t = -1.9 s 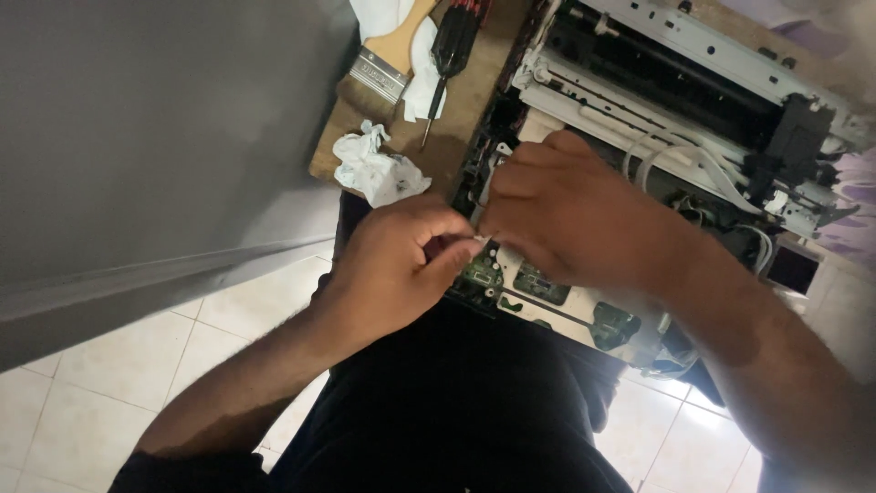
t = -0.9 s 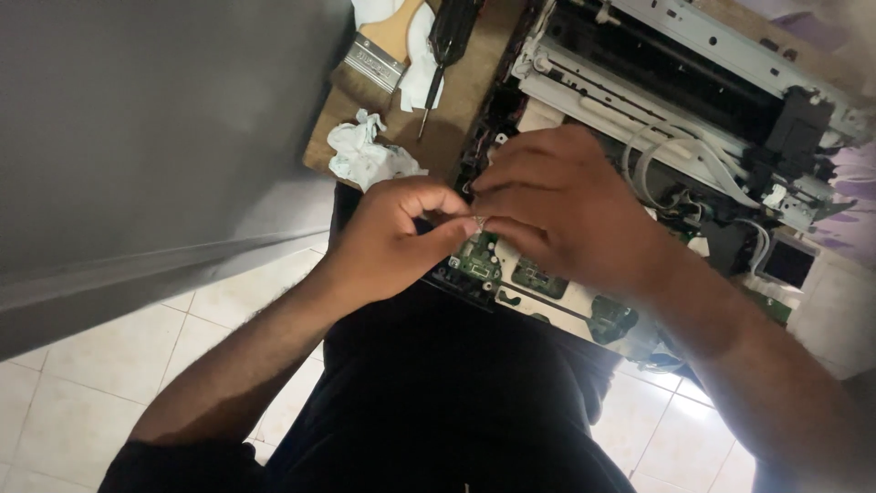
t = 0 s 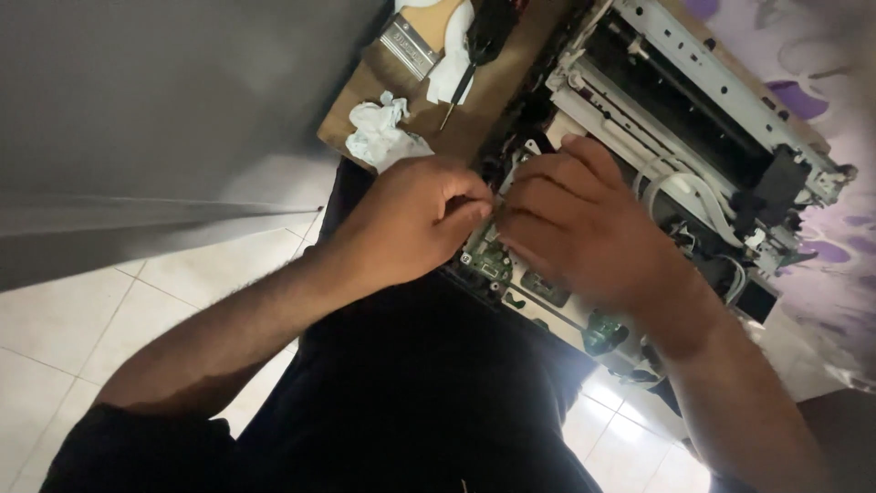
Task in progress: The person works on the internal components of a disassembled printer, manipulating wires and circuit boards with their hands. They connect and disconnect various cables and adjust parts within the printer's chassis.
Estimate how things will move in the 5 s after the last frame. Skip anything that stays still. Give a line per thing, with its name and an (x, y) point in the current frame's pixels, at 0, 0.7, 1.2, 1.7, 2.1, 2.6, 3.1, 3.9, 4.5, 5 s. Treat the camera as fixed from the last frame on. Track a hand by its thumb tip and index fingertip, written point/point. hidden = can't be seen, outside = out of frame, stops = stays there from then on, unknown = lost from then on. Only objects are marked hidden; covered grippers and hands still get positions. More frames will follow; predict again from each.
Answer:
short white cable with connector: (494, 204) (490, 198) (491, 199) (489, 195) (488, 196) (489, 200) (487, 201) (493, 223) (505, 218) (497, 218)
left hand: (485, 206)/(489, 218) (479, 196)/(489, 201) (481, 199)/(482, 212) (480, 196)/(484, 206) (478, 198)/(484, 205) (480, 201)/(484, 210) (480, 203)/(477, 215) (487, 232)/(491, 223) (496, 235)/(486, 239) (495, 239)/(489, 246)
right hand: (501, 229)/(497, 227) (507, 253)/(497, 240) (500, 249)/(500, 238) (498, 246)/(507, 239) (501, 240)/(519, 244) (504, 245)/(511, 243) (527, 241)/(503, 239) (518, 244)/(499, 228) (493, 240)/(511, 236) (487, 229)/(501, 236)

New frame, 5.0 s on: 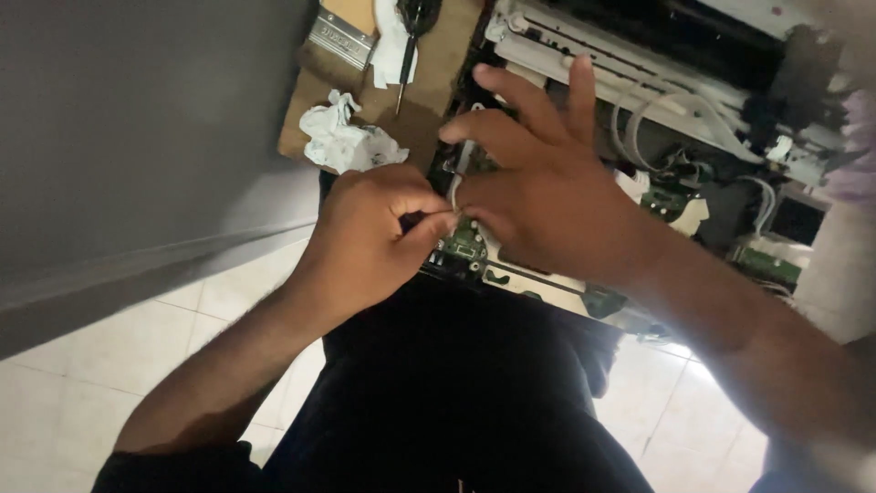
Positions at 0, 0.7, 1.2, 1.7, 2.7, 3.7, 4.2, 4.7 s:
short white cable with connector: (454, 194) (457, 190) (444, 181) (443, 185) (467, 197) (457, 210) stops
left hand: (456, 216)/(451, 225) (460, 207)/(458, 209) (421, 181)/(421, 187) (428, 192)/(420, 138) (476, 201)/(470, 184) (438, 210)/(446, 212) (442, 204)/(441, 212) (447, 202)/(445, 209)
right hand: (450, 208)/(464, 212) (471, 189)/(489, 214) (506, 171)/(511, 159) (484, 198)/(469, 175) (481, 198)/(479, 211) (470, 215)/(460, 213) (466, 213)/(464, 217) (473, 211)/(473, 188)

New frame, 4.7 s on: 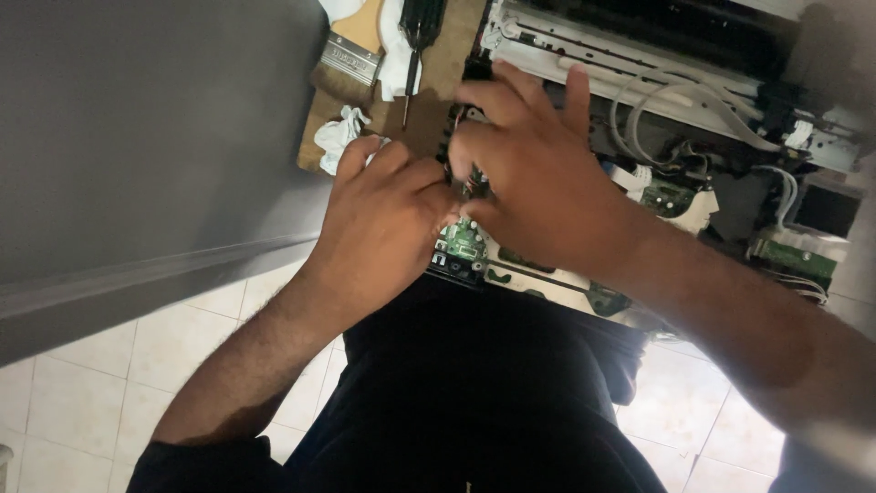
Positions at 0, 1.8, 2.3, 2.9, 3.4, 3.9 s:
disassembled printer: (638, 131) (638, 131) (638, 131) (638, 131) (658, 150) (651, 151)
left hand: (447, 202)/(446, 209) (460, 209)/(445, 115) (463, 214)/(420, 108) (421, 165)/(420, 99) (424, 145)/(454, 96) (411, 145)/(452, 90)

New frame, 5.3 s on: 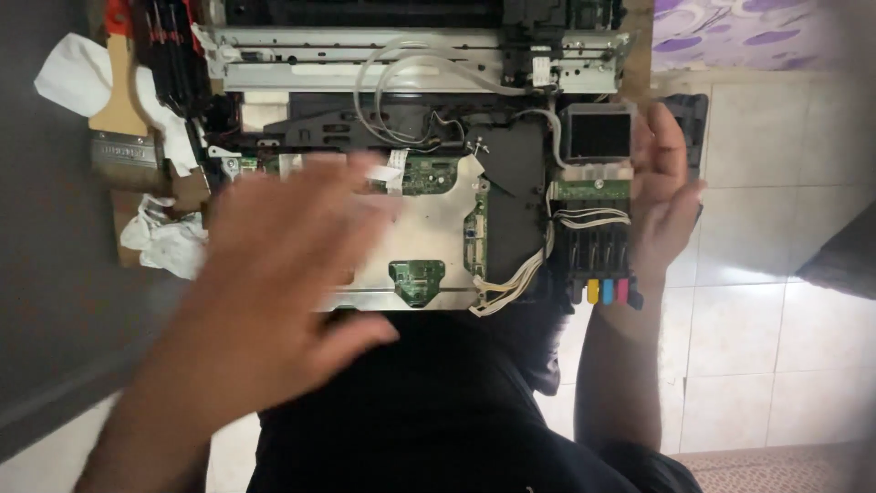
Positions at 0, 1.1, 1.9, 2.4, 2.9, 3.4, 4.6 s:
white and yellow wire bundle with connectors: (509, 288) (522, 303) (524, 305) (535, 284) (493, 282) (497, 293) (514, 310)
left hand: (389, 343)/(400, 205) (471, 325)/(485, 157) (470, 194)/(480, 158) (482, 202)/(481, 155) (479, 214)/(479, 157) (477, 195)/(480, 155) (464, 290)/(454, 275)
right hand: (702, 184)/(655, 113) (532, 298)/(515, 302) (548, 296)/(524, 303) (531, 261)/(508, 189) (518, 267)/(489, 186) (515, 297)/(487, 283) (512, 302)/(506, 298)

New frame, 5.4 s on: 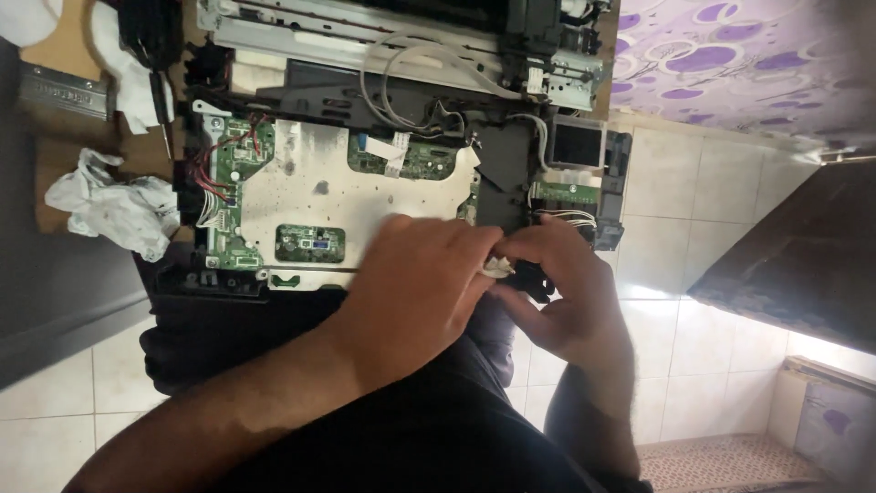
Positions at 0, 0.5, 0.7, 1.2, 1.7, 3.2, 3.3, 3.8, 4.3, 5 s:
white and yellow wire bundle with connectors: (497, 266) (503, 253) (497, 258) (499, 259) (510, 261) (521, 249) (524, 250) (519, 243) (516, 248) (504, 222)
left hand: (492, 284)/(498, 243) (496, 271)/(516, 230) (485, 288)/(517, 230) (480, 263)/(495, 257) (493, 259)/(506, 256) (528, 226)/(501, 249) (523, 214)/(499, 239) (520, 201)/(520, 210) (513, 198)/(513, 165) (467, 254)/(461, 259)
right hand: (489, 287)/(499, 253) (530, 272)/(554, 246) (513, 276)/(530, 264) (515, 264)/(515, 261) (536, 252)/(537, 254) (536, 238)/(545, 225) (545, 237)/(557, 224) (507, 297)/(491, 272) (489, 253)/(513, 273) (488, 246)/(494, 252)

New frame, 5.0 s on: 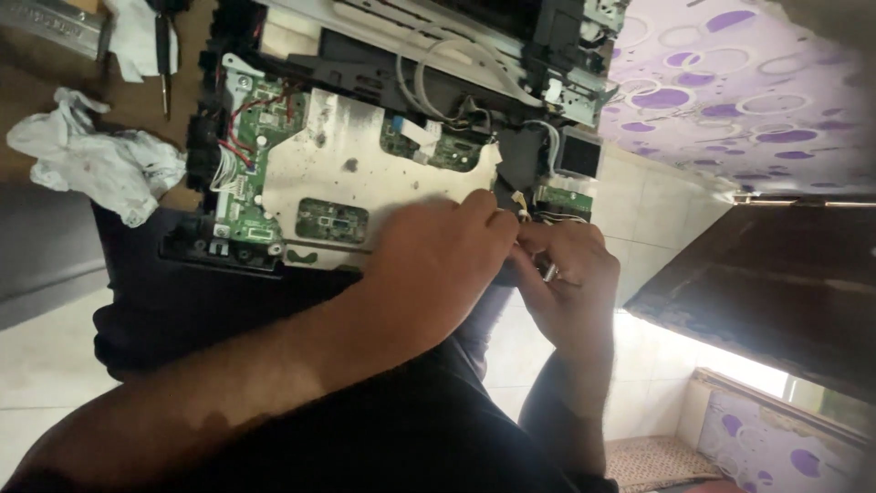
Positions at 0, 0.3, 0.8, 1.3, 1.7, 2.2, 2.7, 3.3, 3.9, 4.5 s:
white and yellow wire bundle with connectors: (524, 219) (519, 220) (506, 221) (500, 217) (502, 215) (501, 214) (501, 214) (501, 211) (501, 217) (507, 229)
left hand: (483, 248)/(481, 251) (476, 222)/(487, 218) (479, 192)/(483, 194) (479, 202)/(484, 193) (484, 200)/(484, 190) (486, 191)/(485, 188) (483, 195)/(485, 185) (481, 191)/(482, 187) (490, 233)/(480, 232) (480, 251)/(487, 225)
right hand: (507, 241)/(512, 247) (500, 258)/(523, 237) (509, 246)/(509, 244) (493, 239)/(492, 234) (494, 239)/(492, 236) (493, 240)/(491, 237) (486, 240)/(485, 249) (491, 233)/(486, 251) (502, 230)/(500, 230) (532, 242)/(527, 247)

